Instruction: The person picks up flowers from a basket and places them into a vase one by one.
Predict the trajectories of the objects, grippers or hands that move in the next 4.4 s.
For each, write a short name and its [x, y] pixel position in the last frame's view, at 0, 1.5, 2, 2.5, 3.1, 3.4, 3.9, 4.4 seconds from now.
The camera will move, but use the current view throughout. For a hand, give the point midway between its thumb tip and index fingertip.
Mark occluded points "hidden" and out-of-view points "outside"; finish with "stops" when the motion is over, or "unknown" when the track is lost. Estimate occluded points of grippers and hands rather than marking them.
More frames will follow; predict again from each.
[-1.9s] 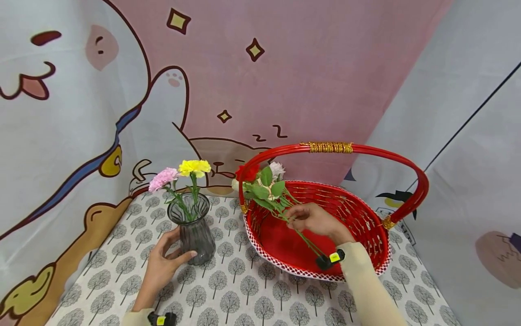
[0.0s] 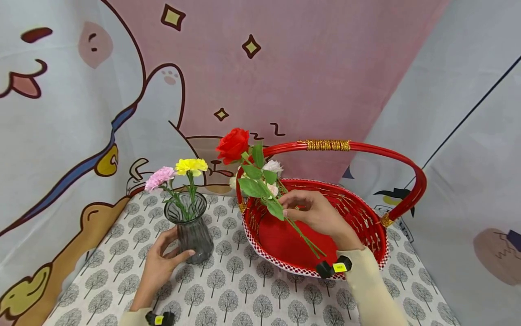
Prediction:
red rose with leafy stem: [234, 148] [220, 85] [226, 66] [236, 61] [223, 80] [221, 86] [233, 101] [241, 108]
right hand: [286, 210] [229, 172] [223, 154] [219, 145] [213, 158] [211, 162] [214, 171] [216, 176]

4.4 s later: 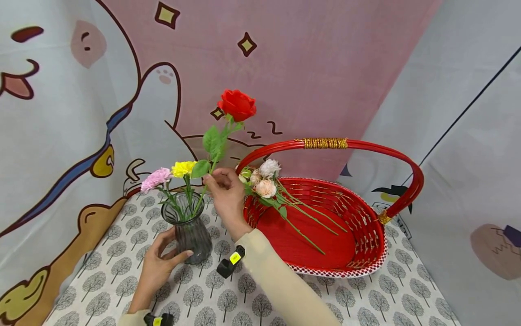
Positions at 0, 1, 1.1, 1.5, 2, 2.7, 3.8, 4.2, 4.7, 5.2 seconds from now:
red rose with leafy stem: [237, 107] [227, 120] [225, 120] [209, 134] [209, 134] [219, 148] stops
right hand: [213, 176] [210, 184] [209, 184] [202, 195] [205, 196] [222, 203] [262, 199] [280, 196] [292, 194] [300, 199]

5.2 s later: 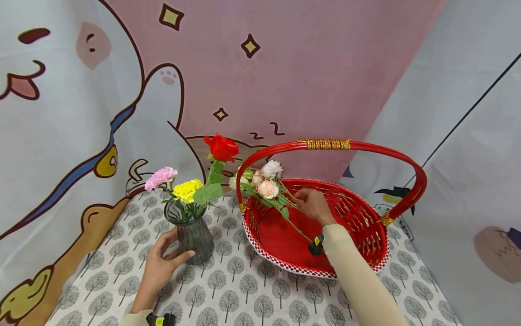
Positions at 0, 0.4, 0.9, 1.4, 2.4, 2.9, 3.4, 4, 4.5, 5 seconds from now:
white peony stem with bud: [272, 169] [272, 169] [275, 167] [276, 166] [287, 162] [291, 169] [288, 179] [274, 181] [264, 171] [252, 156]
right hand: [302, 200] [303, 201] [307, 198] [310, 196] [317, 200] [322, 206] [322, 213] [314, 218] [301, 215] [288, 211]

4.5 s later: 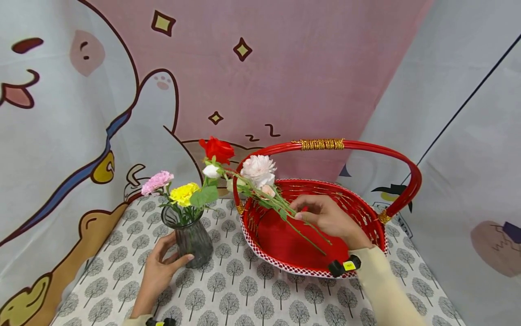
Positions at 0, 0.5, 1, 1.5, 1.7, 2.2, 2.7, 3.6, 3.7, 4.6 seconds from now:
white peony stem with bud: [258, 172] [246, 158] [242, 141] [231, 115] [226, 108] [218, 93] [217, 74] [202, 52] [193, 59] [196, 104]
right hand: [298, 215] [284, 211] [269, 201] [249, 184] [240, 178] [221, 163] [207, 146] [192, 129] [188, 135] [187, 164]

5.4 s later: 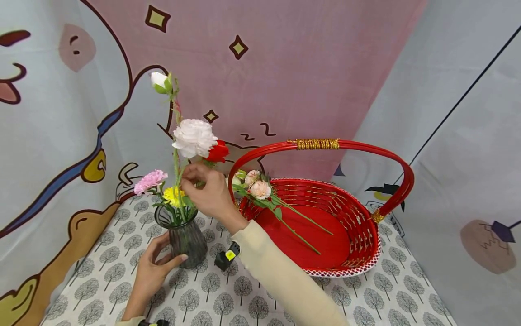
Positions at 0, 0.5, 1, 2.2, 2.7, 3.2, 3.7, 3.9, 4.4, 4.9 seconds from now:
white peony stem with bud: [195, 139] [174, 146] [188, 156] stops
right hand: [184, 179] [180, 187] [192, 194] [203, 204] [223, 208] [246, 206] [273, 201] [282, 200] [293, 205] [297, 210]

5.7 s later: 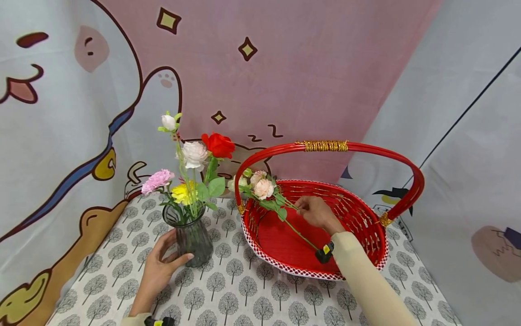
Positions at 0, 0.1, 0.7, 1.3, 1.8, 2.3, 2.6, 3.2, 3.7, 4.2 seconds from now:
peach peony stem with two blooms: [264, 188] [263, 188] [267, 178] [268, 184] [272, 197] [268, 202] [258, 201] [237, 174] [219, 149] [197, 123]
right hand: [303, 210] [303, 210] [304, 206] [307, 207] [311, 210] [305, 211] [297, 210] [278, 204] [258, 193] [233, 180]

